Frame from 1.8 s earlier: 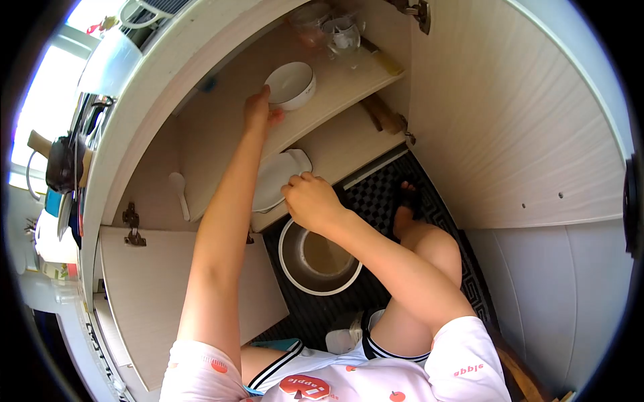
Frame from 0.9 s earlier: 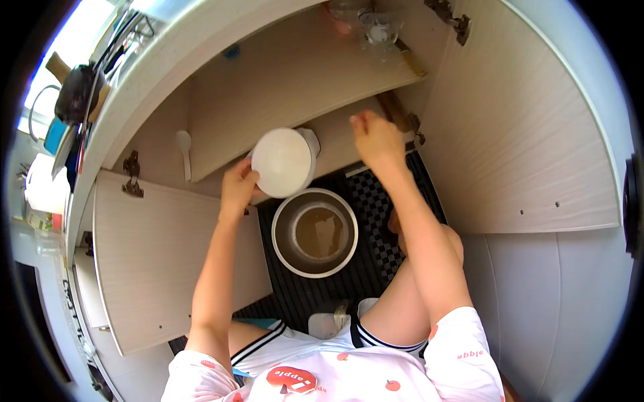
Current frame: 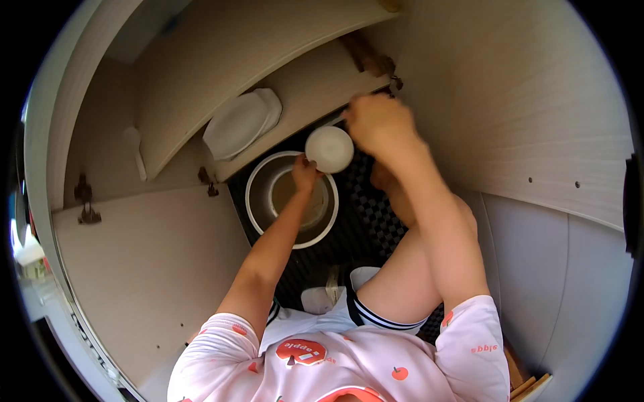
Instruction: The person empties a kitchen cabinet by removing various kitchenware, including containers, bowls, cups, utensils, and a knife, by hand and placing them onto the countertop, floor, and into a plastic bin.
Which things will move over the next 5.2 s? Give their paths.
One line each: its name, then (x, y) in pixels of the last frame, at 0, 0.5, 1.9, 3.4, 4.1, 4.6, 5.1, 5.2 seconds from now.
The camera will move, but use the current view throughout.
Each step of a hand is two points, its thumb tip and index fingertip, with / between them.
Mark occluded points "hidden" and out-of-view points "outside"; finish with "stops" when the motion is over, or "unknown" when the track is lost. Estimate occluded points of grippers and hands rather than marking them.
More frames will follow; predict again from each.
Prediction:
white bowl: (329, 149) (308, 102) (303, 95) stops
clear rectangular plastic container: hidden hidden hidden hidden hidden (241, 68) (264, 79) (272, 99)
left hand: (314, 162)/(310, 155) (303, 115)/(296, 113) (268, 206)/(270, 201) (226, 184)/(229, 176) (247, 94)/(246, 89) (258, 74)/(247, 73) (271, 91)/(269, 91) (280, 111)/(279, 112)
right hand: (354, 117)/(358, 116) (307, 183)/(302, 179) (302, 189)/(292, 165) unknown

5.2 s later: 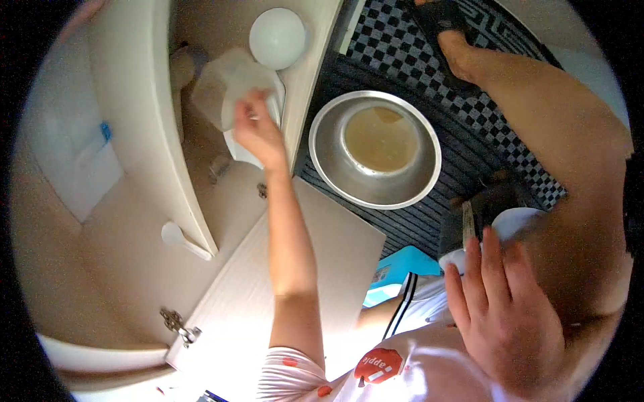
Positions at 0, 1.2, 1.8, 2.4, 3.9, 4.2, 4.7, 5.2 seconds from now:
clear rectangular plastic container: (233, 90) (323, 295) (290, 355) hidden hidden hidden hidden hidden
white plastic rice spoon: (181, 239) (181, 239) (181, 239) (181, 239) (181, 239) (181, 239) (177, 239) (177, 215)
left hand: (256, 93)/(259, 93) (362, 375)/(327, 377) (370, 355)/(353, 353) (355, 360)/(340, 360) (357, 343)/(347, 341) (284, 325)/(273, 316) (188, 243)/(182, 245) (185, 232)/(184, 227)
right hand: (471, 304)/(467, 265) (378, 383)/(351, 319) outside/(338, 380) unknown

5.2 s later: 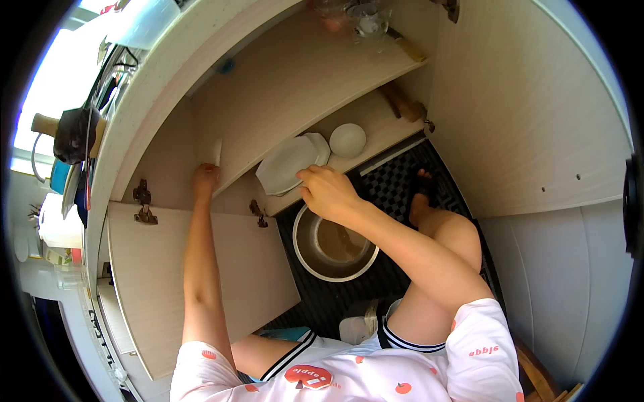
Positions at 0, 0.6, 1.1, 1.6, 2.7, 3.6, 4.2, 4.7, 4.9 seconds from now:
white plastic rice spoon: (217, 157) (367, 122) (358, 128) (331, 148) (359, 155) (337, 161) (339, 157) (326, 168) (325, 168)
pair of wine glasses: (349, 16) (349, 16) (354, 18) (358, 22) (235, 203) (45, 261) (55, 252) (119, 360) (176, 382)
left hand: (218, 168)/(214, 166) (309, 81)/(311, 71) outside (326, 3)/(324, 1) (197, 218)/(198, 211) unknown
right hand: (304, 188)/(308, 183) (352, 124)/(342, 127) (347, 136)/(338, 136) (320, 153)/(312, 158) (342, 154)/(333, 154) (319, 164)/(315, 164) (322, 158)/(317, 159) (316, 175)/(311, 175) (316, 174)/(313, 175)

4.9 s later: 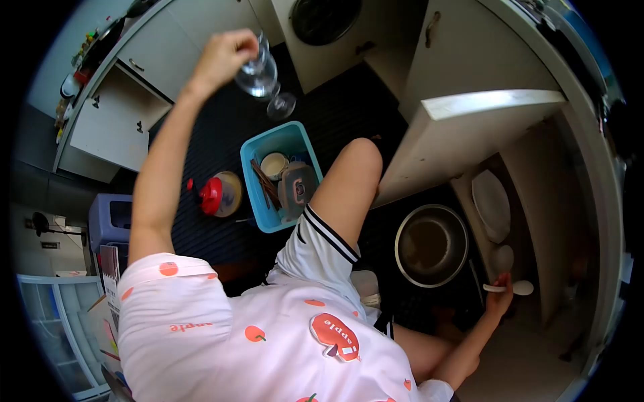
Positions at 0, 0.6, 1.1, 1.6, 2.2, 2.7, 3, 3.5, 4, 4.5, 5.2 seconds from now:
white plastic rice spoon: (513, 288) (506, 308) (497, 298) (493, 298) (488, 298) (483, 297) stops
pair of wine glasses: (262, 77) (275, 152) (274, 159) (266, 162) (263, 162) (264, 163) (263, 164) (258, 160) stops
left hand: (253, 52)/(256, 49) (264, 139)/(262, 138) (262, 147)/(260, 147) (258, 156)/(256, 154) (256, 159)/(256, 157) (258, 162)/(258, 160) (258, 166)/(258, 163) (257, 175)/(258, 169) (263, 174)/(264, 163) (301, 148)/(298, 143) (302, 155)/(300, 145)
right hand: (510, 279)/(508, 272) (502, 299)/(501, 294) (491, 290)/(489, 285) (488, 290)/(485, 284) (483, 290)/(481, 285) (477, 289)/(474, 285) (474, 286)/(472, 281) (471, 288)/(470, 283) (470, 289)/(468, 284) (475, 293)/(474, 290) (478, 288)/(475, 286)

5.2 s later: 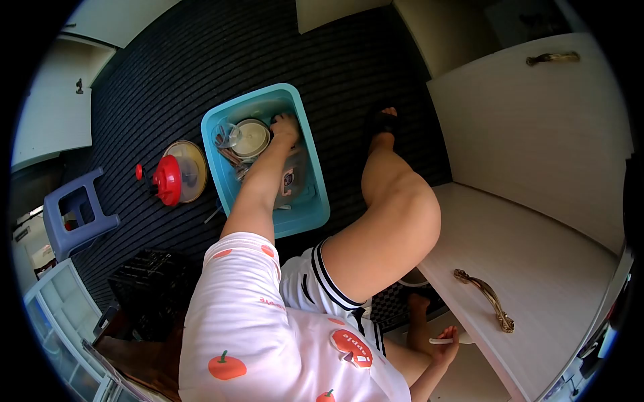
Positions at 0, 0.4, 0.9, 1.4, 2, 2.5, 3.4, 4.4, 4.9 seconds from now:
white plastic rice spoon: (456, 340) (456, 340) (449, 341) (462, 348) (478, 366) (471, 368) stops
blue mug with white interior: (289, 123) (286, 124) (278, 132) (329, 384) hidden hidden hidden hidden hidden
left hand: (292, 134)/(289, 117) (292, 135)/(289, 114) (292, 152)/(263, 115) (368, 388)/outside unknown
right hand: (456, 332)/(455, 329) (453, 332)/(451, 329) (447, 333)/(446, 329) (462, 341)/(463, 335) (481, 360)/(484, 353) (475, 364)/(478, 358) stops

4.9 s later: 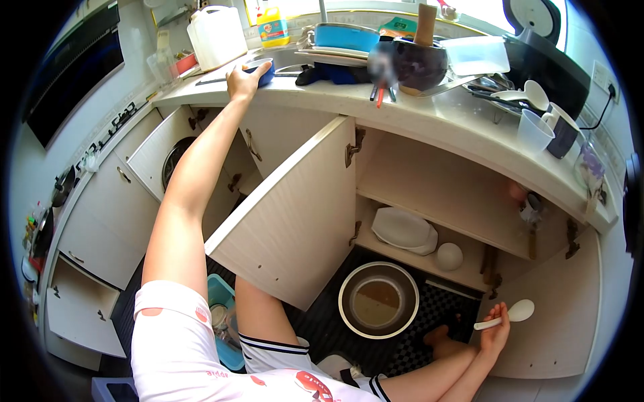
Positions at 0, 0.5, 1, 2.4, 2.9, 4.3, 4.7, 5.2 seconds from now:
white plastic rice spoon: (510, 315) (508, 314) (506, 290) hidden hidden hidden hidden hidden
left hand: (271, 66)/(246, 69) (258, 61)/(234, 56) (319, 334)/(329, 322) (326, 354)/(332, 346) (368, 354)/(377, 348) (481, 182)/(487, 175) (513, 182)/(510, 181) (514, 178)/(510, 181)
right hand: (506, 308)/(503, 302) (503, 308)/(500, 302) (496, 294)/(496, 284) (560, 155)/(566, 141) (505, 288)/(506, 282) (459, 322)/(466, 312) (457, 316)/(463, 306) (453, 320)/(459, 311)

